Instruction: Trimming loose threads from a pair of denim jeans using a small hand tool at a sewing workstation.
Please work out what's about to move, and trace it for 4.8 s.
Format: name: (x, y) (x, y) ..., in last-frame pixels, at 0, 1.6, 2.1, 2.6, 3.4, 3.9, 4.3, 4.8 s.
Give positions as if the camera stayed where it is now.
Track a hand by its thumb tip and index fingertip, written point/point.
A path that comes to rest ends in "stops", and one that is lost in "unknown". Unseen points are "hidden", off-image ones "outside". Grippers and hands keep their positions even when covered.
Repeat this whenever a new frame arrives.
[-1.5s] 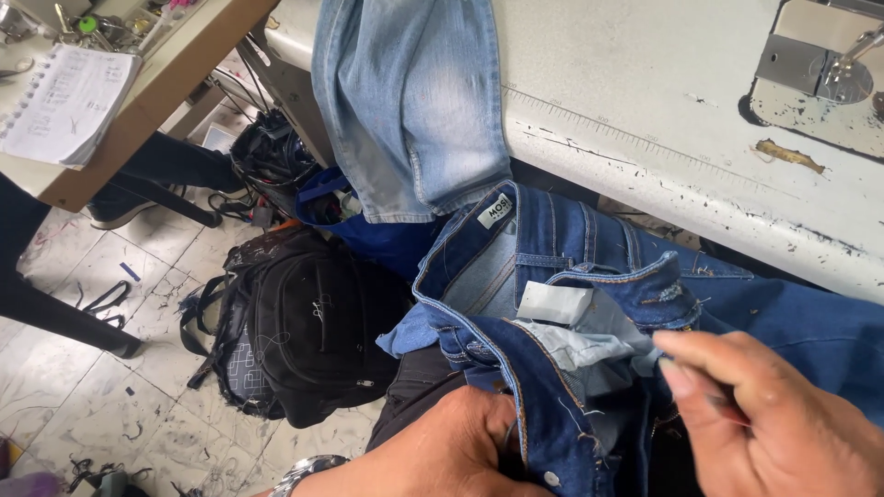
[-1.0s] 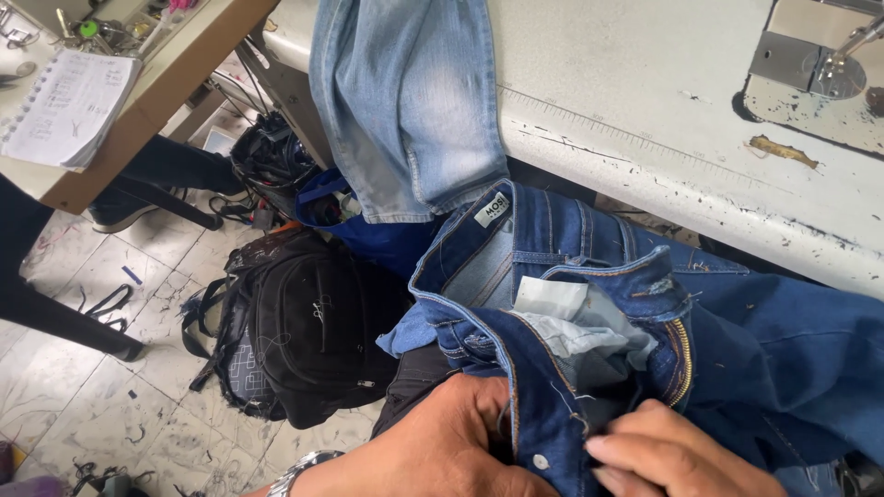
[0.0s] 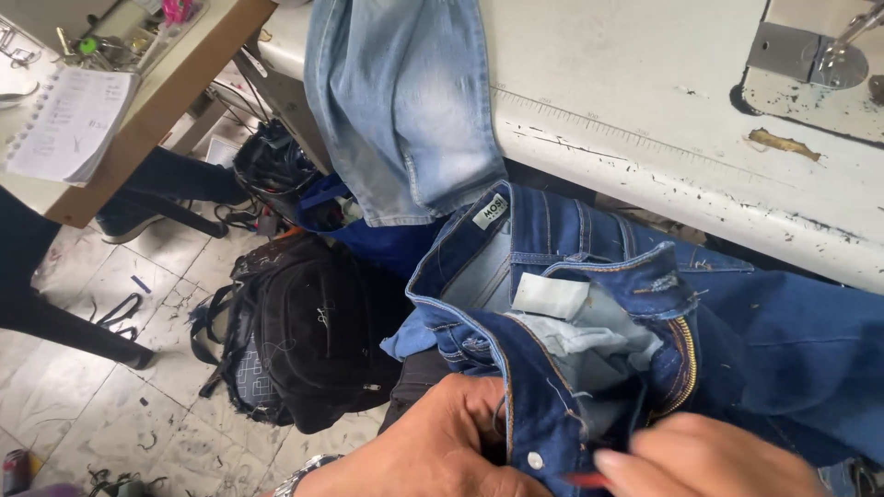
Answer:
dark blue denim jeans: (587, 331) (588, 328) (597, 331) (608, 336) (557, 321) (549, 311) (555, 316) (554, 328)
thin red blade tool: (591, 480) hidden hidden outside hidden hidden hidden hidden
black and blue scissors: outside outside outside outside (870, 222) (612, 404) (599, 411) (754, 314)
left hand: (574, 495)/(570, 477) outside/(568, 454) outside/(558, 471) (482, 425)/(509, 411) (537, 417)/(530, 407) (535, 436)/(560, 418) (541, 442)/(560, 427) (517, 445)/(552, 403)
right hand: outside/(619, 438) (625, 412)/(602, 386) (639, 390)/(636, 369) outside (854, 259)/(862, 283) (600, 428)/(635, 425) (596, 416)/(615, 420) (773, 293)/(760, 294)

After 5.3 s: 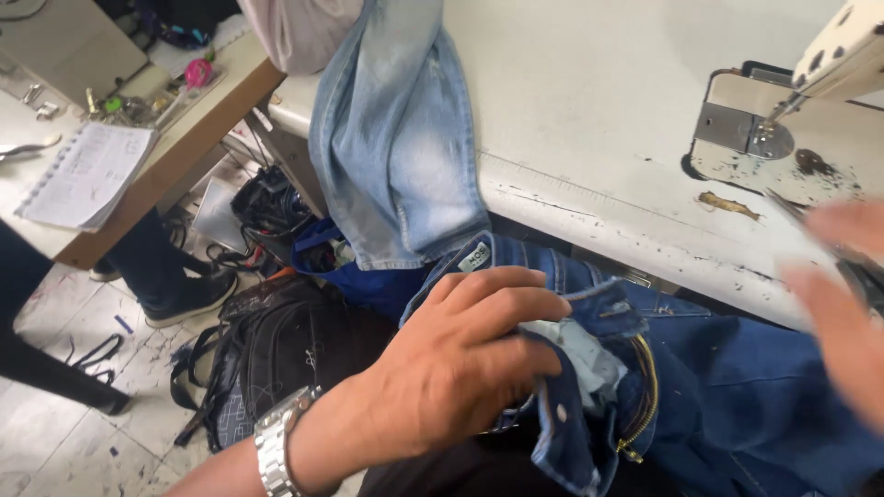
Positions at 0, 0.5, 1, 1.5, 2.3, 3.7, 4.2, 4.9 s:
dark blue denim jeans: (601, 359) (624, 364) (630, 335) (619, 333) (620, 334) (594, 327) (605, 337) (618, 348)
black and blue scissors: (836, 251) outside stops
left hand: (540, 359)/(553, 365) (563, 348)/(561, 353) (595, 373)/(590, 333) (555, 347)/(582, 327) (567, 353)/(556, 350) (535, 452)/(523, 454) unknown
right hand: (787, 265)/(800, 221) (623, 388)/(608, 364) (587, 355)/(589, 388) (583, 356)/(598, 402) (563, 368)/(572, 398) (608, 405)/(588, 435) (679, 368)/(682, 330) outside

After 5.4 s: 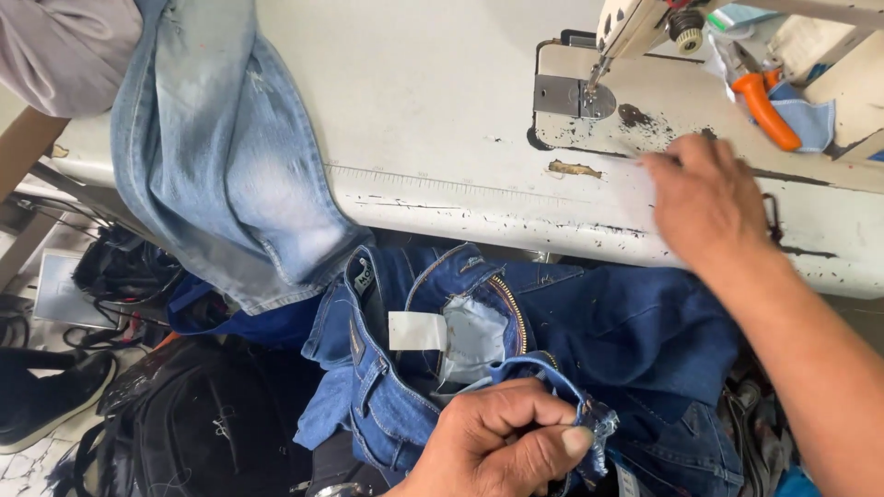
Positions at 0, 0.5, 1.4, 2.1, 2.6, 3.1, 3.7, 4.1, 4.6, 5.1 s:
dark blue denim jeans: (511, 359) (514, 356) (515, 358) (528, 363) (490, 378) (461, 414) (439, 407) (457, 412) (448, 432) (458, 396)
thin red blade tool: hidden (636, 412) (615, 440) (589, 446) (606, 303) (620, 193) stops
left hand: (580, 431)/(573, 443) (583, 439)/(587, 441) (582, 450)/(581, 454) (585, 468)/(587, 469) (480, 489)/(471, 489) outside outside outside/(379, 483) (383, 473)/(365, 474) (414, 487)/(403, 485)
right hand: (669, 176)/(652, 148) (678, 410)/(661, 353) (659, 480)/(634, 428) outside/(623, 446) (660, 281)/(652, 263) (532, 320)/(514, 278) outside outside outside (453, 439)/(461, 443)

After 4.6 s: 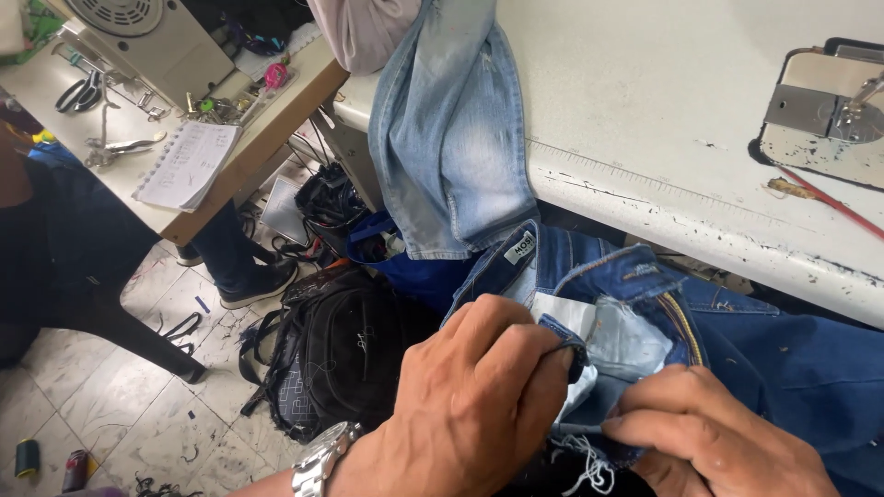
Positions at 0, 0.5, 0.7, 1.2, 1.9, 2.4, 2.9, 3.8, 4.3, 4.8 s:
dark blue denim jeans: (622, 345) (640, 318) (647, 316) (646, 337) (629, 352) (627, 356) (636, 357) (639, 369) (634, 369) (625, 363)
left hand: (564, 350)/(550, 345) (599, 358)/(588, 355) (612, 371)/(599, 360) (606, 350)/(592, 320) (627, 325)/(611, 281) (618, 316)/(610, 288) (635, 353)/(617, 321) (635, 358)/(632, 280) (595, 410)/(597, 311) (543, 383)/(512, 353)
right hand: (623, 421)/(594, 434) (612, 366)/(620, 368) (618, 356)/(634, 374) (638, 347)/(670, 359) (646, 335)/(647, 315) (638, 339)/(655, 322) (641, 342)/(657, 330) (621, 392)/(631, 314) (654, 369)/(652, 311) (762, 378)/(730, 388)

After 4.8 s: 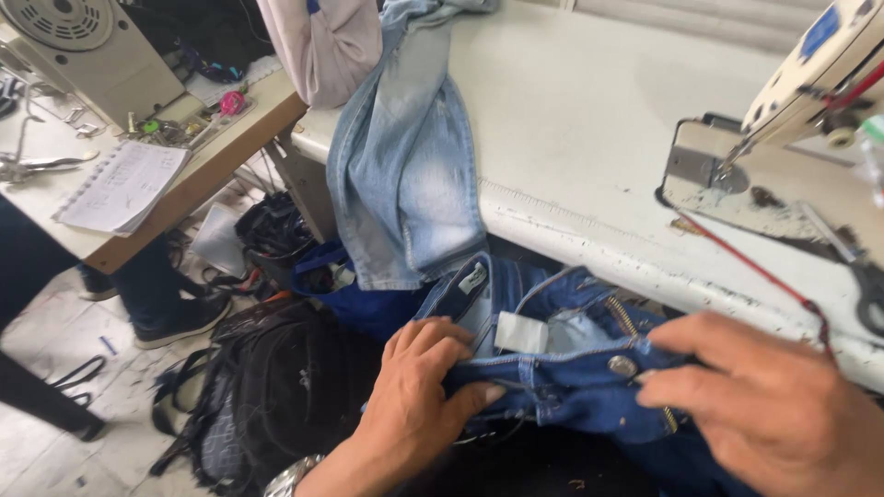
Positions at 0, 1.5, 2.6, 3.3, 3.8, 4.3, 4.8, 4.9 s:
dark blue denim jeans: (573, 373) (559, 312) (571, 325) (564, 342) (571, 346) (586, 358) (592, 356) (594, 354)
left hand: (500, 399)/(470, 372) (445, 203)/(476, 253) (403, 215)/(446, 226) (405, 228)/(426, 234) (444, 254)/(445, 253) (587, 284)/(576, 256) (549, 296)/(492, 307) (551, 300)/(498, 312)
right hand: (682, 376)/(659, 386) (741, 263)/(697, 231) (788, 310)/(749, 273) (749, 335)/(713, 294) (722, 334)/(670, 301) (639, 296)/(606, 292) (569, 288)/(555, 262) (572, 289)/(556, 262)

